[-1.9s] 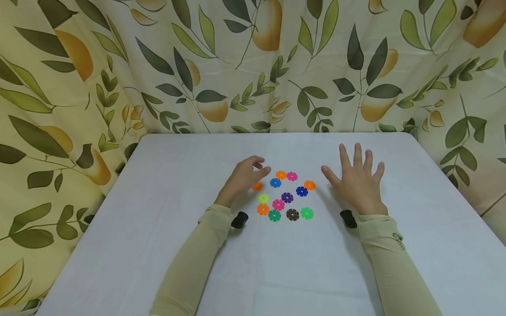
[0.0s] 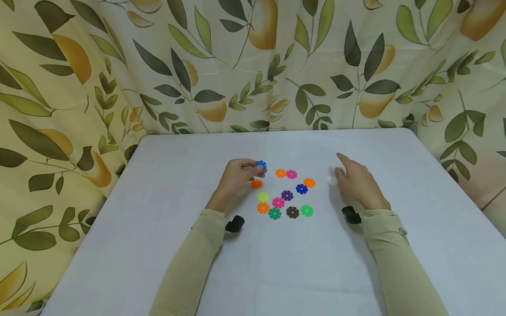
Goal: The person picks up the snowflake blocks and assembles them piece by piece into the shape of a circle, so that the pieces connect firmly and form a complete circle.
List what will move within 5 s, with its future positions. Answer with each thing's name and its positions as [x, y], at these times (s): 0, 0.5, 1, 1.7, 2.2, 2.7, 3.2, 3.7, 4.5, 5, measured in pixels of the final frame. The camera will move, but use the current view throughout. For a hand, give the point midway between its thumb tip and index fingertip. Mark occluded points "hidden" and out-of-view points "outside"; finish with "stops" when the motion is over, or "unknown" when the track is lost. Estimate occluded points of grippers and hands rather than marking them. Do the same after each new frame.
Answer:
light blue snowflake block: [261, 166] [254, 161] [258, 165] [267, 172] [274, 175] [279, 177] [281, 180] [280, 180] [280, 177] [282, 173]
white snowflake block: [332, 181] [333, 177] [334, 180] [319, 175] [305, 174] [294, 177] [288, 179] [287, 181] [286, 179] [288, 176]
left hand: [272, 167] [264, 162] [267, 166] [275, 171] [282, 174] [286, 177] [289, 180] [288, 181] [288, 180] [291, 178]
right hand: [345, 162] [341, 177] [345, 180] [329, 172] [315, 171] [305, 173] [301, 175] [300, 176] [298, 176] [300, 172]

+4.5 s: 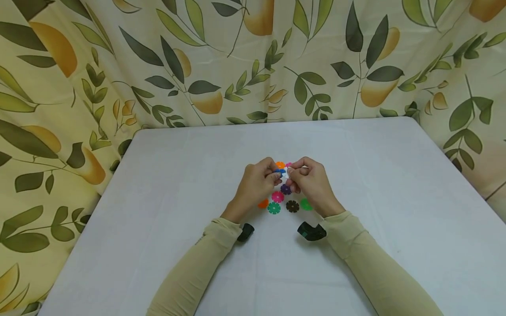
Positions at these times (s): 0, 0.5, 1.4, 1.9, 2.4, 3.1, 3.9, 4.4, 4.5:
light blue snowflake block: [279, 171] [281, 168] [271, 178] stops
purple snowflake block: [285, 189] [285, 189] [285, 189] [285, 189] [285, 188] [289, 188] [291, 173] stops
right hand: [297, 170] [299, 166] [295, 170] [295, 181] [294, 188] [299, 190] [296, 178] stops

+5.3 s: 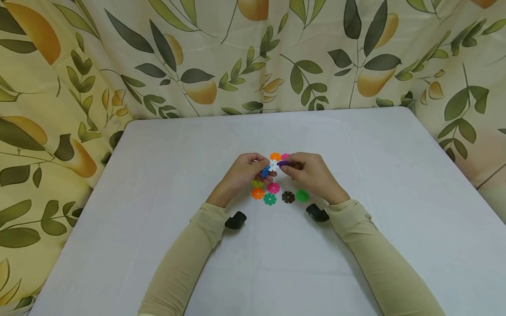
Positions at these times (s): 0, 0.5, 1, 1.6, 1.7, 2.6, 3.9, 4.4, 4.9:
light blue snowflake block: [265, 172] [266, 173] [263, 173] [265, 170] [264, 169] [266, 171] [260, 179] [256, 174] [254, 172]
white snowflake block: [274, 165] [275, 167] [272, 168] [273, 164] [273, 163] [271, 165] [266, 171] [259, 166] [257, 164]
purple snowflake block: [284, 164] [283, 165] [281, 166] [283, 162] [283, 160] [281, 161] [274, 165] [265, 159] [264, 155]
right hand: [290, 169] [290, 170] [287, 170] [289, 168] [289, 167] [291, 164] [287, 167] [286, 173] [279, 186]

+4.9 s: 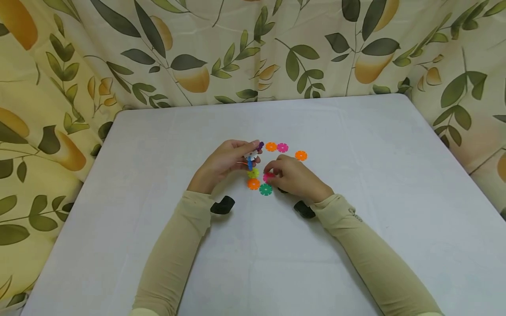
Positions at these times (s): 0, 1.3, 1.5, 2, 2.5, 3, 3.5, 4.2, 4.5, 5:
light blue snowflake block: [250, 163] [250, 165] [250, 166] [253, 170] [256, 173] [256, 174] [255, 174] [255, 175] [256, 174] [255, 168]
white snowflake block: [252, 155] [252, 158] [253, 160] [256, 163] [260, 167] [260, 168] [261, 168] [262, 166] stops
purple snowflake block: [260, 147] [259, 150] [261, 152] [264, 154] [269, 158] stops
pink snowflake block: [268, 177] [280, 163] [280, 160] [281, 155] [280, 155] [278, 157] stops
left hand: [269, 147] [268, 150] [270, 152] [274, 155] [278, 159] [279, 161] [280, 162] [281, 162] [281, 164] [277, 161]
right hand: [275, 177] [289, 162] [291, 158] [291, 153] [289, 153] [288, 155] stops

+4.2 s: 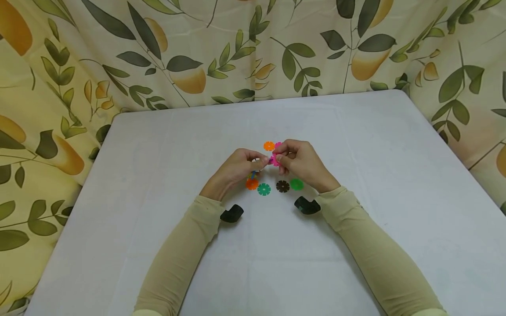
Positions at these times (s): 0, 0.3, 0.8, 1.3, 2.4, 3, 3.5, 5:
light blue snowflake block: [253, 175] [254, 174] [252, 168] [255, 177] [244, 178] [242, 177] [245, 178] [252, 186]
white snowflake block: [259, 165] [259, 164] [260, 163] [259, 169] [244, 168] [242, 167] [245, 170] [250, 178]
purple snowflake block: [269, 162] [270, 162] [268, 159] [266, 163] [250, 160] [247, 157] [249, 160] [253, 169]
pink snowflake block: [274, 160] [275, 160] [275, 159] [274, 157] [258, 154] [254, 153] [256, 155] [261, 163]
teal green snowflake block: [264, 189] [264, 189] [264, 189] [264, 189] [264, 189] [262, 188] [268, 183] [271, 161]
left hand: [279, 162] [279, 163] [275, 160] [272, 162] [265, 154] [260, 152] [262, 154] [268, 163]
right hand: [284, 157] [284, 158] [283, 155] [283, 154] [277, 168] [271, 189] [277, 182] [282, 164]

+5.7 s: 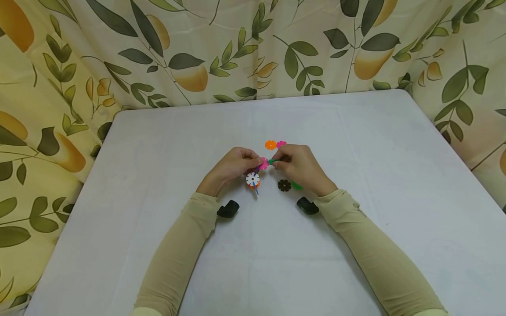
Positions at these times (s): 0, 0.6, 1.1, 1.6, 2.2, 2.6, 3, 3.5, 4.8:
light blue snowflake block: [255, 188] [256, 190] [257, 188] [238, 179] [238, 179] [239, 183] [248, 189] [250, 193] [251, 202]
white snowflake block: [252, 179] [253, 181] [253, 179] [233, 170] [233, 172] [233, 176] [241, 182] [244, 186] [246, 192]
purple snowflake block: [256, 170] [257, 173] [256, 171] [236, 160] [234, 162] [235, 166] [241, 172] [243, 177] [249, 183]
pink snowflake block: [263, 164] [265, 167] [263, 163] [241, 153] [238, 157] [239, 160] [244, 165] [245, 171] [253, 179]
teal green snowflake block: [272, 162] [272, 163] [271, 158] [249, 147] [245, 148] [244, 152] [249, 156] [253, 161] [262, 169]
orange snowflake block: [254, 185] [254, 185] [254, 185] [254, 185] [253, 183] [257, 184] [266, 179] [272, 165] [269, 166]
left hand: [271, 164] [273, 165] [270, 162] [250, 153] [247, 151] [250, 153] [257, 156] [261, 163] [270, 172]
right hand: [282, 165] [282, 165] [279, 162] [269, 170] [262, 179] [267, 185] [276, 178] [283, 163] [279, 164]

